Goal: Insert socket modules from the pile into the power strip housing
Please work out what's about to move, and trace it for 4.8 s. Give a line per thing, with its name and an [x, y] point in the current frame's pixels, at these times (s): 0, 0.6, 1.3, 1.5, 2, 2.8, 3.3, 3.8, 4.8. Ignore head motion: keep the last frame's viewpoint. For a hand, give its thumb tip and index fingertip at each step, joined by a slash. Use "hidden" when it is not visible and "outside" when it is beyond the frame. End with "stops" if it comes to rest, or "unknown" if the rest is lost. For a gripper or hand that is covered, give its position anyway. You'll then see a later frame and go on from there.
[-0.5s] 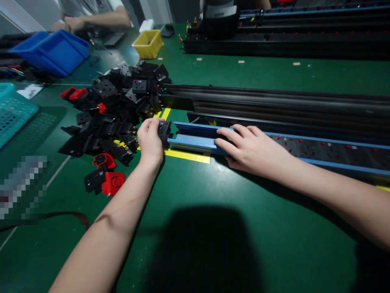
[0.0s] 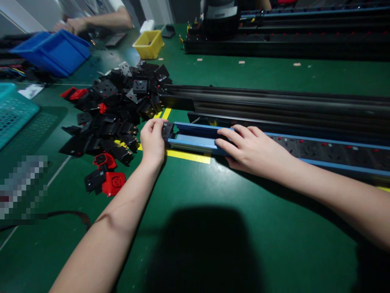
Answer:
black socket module: [166, 130] [168, 130] [169, 130] [171, 131] [174, 131] [175, 132] [182, 133] [188, 133] [213, 137]
left hand: [160, 120]/[167, 123] [160, 119]/[167, 122] [162, 118]/[168, 124] [163, 119]/[171, 123] [163, 116]/[175, 121] [172, 122]/[173, 119] [179, 125]/[180, 120] [179, 127]/[172, 130] [213, 155]/[206, 130]
right hand: [229, 154]/[218, 142] [229, 153]/[218, 142] [229, 154]/[218, 142] [230, 155]/[218, 142] [229, 154]/[218, 143] [229, 155]/[224, 122] stops

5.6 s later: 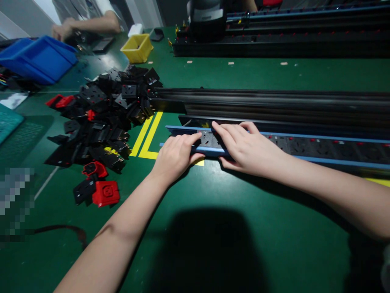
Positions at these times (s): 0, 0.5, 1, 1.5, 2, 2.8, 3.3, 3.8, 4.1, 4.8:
black socket module: [208, 140] [214, 141] [216, 137] [216, 137] [216, 137] hidden hidden hidden hidden hidden
left hand: [205, 158]/[199, 135] [200, 155]/[213, 142] [136, 118]/[118, 101] [64, 133]/[61, 133] [83, 128]/[69, 140] [155, 135]/[138, 113] [158, 148]/[152, 131] [154, 140]/[153, 130] [161, 142]/[157, 132] [145, 137]/[138, 123]
right hand: [222, 155]/[214, 124] [223, 154]/[212, 126] [223, 156]/[205, 141] [222, 155]/[208, 142] [222, 155]/[209, 143] [223, 154]/[219, 146] stops

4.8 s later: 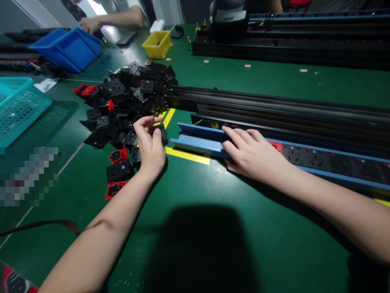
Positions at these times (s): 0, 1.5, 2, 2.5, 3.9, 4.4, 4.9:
black socket module: [160, 135] [168, 126] [168, 128] [169, 130] [170, 130] stops
left hand: [158, 131]/[153, 118] [162, 113]/[166, 117] [157, 116]/[166, 116] [159, 117]/[170, 120] [162, 118]/[170, 122] stops

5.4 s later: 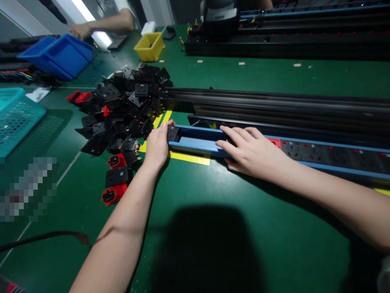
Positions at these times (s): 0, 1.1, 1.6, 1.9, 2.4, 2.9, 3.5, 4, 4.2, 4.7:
black socket module: [173, 133] [180, 135] [193, 137] [209, 140] [217, 140] [218, 141] hidden hidden hidden hidden
left hand: [164, 121]/[175, 123] [174, 126]/[180, 126] [182, 132]/[183, 141] [208, 148]/[200, 139] [215, 158]/[208, 133] [215, 158]/[209, 133] [197, 139]/[194, 129] [195, 138]/[194, 130] [188, 134]/[188, 129] [168, 123]/[167, 122]
right hand: [228, 156]/[219, 143] [227, 157]/[224, 129] [227, 156]/[223, 129] [227, 157]/[224, 129] [228, 157]/[224, 129] [228, 157]/[224, 129] [227, 165]/[208, 144] [223, 168]/[211, 144] [223, 165]/[221, 146] [226, 156]/[222, 147]

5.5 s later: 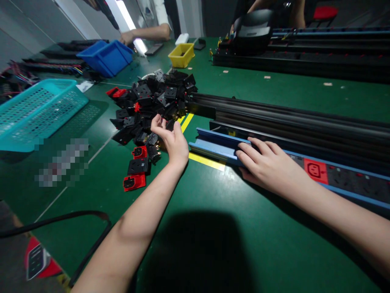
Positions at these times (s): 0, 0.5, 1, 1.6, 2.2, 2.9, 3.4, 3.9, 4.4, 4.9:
black socket module: hidden hidden hidden [181, 130] [185, 132] [190, 133] stops
left hand: [174, 125]/[160, 116] [171, 124]/[164, 121] [175, 123]/[168, 119] [172, 125]/[162, 122] [176, 129]/[165, 122] [191, 128]/[187, 125] [192, 127]/[186, 123] [181, 125]/[187, 125] stops

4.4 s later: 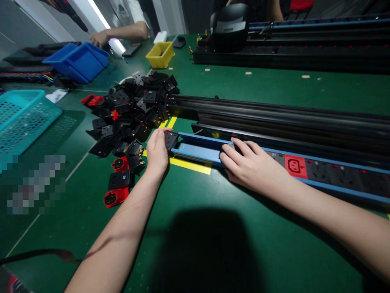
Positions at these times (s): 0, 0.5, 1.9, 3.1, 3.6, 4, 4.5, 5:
black socket module: [171, 140] [171, 139] [178, 141] [184, 143] [189, 144] [203, 146] [219, 150] [218, 150]
left hand: [161, 130]/[171, 131] [161, 129]/[171, 131] [172, 132]/[177, 129] [184, 137]/[184, 130] [182, 137]/[178, 137] [201, 152]/[197, 141] [215, 169]/[214, 142] [215, 168]/[213, 142]
right hand: [229, 166]/[223, 157] [229, 166]/[223, 156] [229, 167]/[229, 138] stops

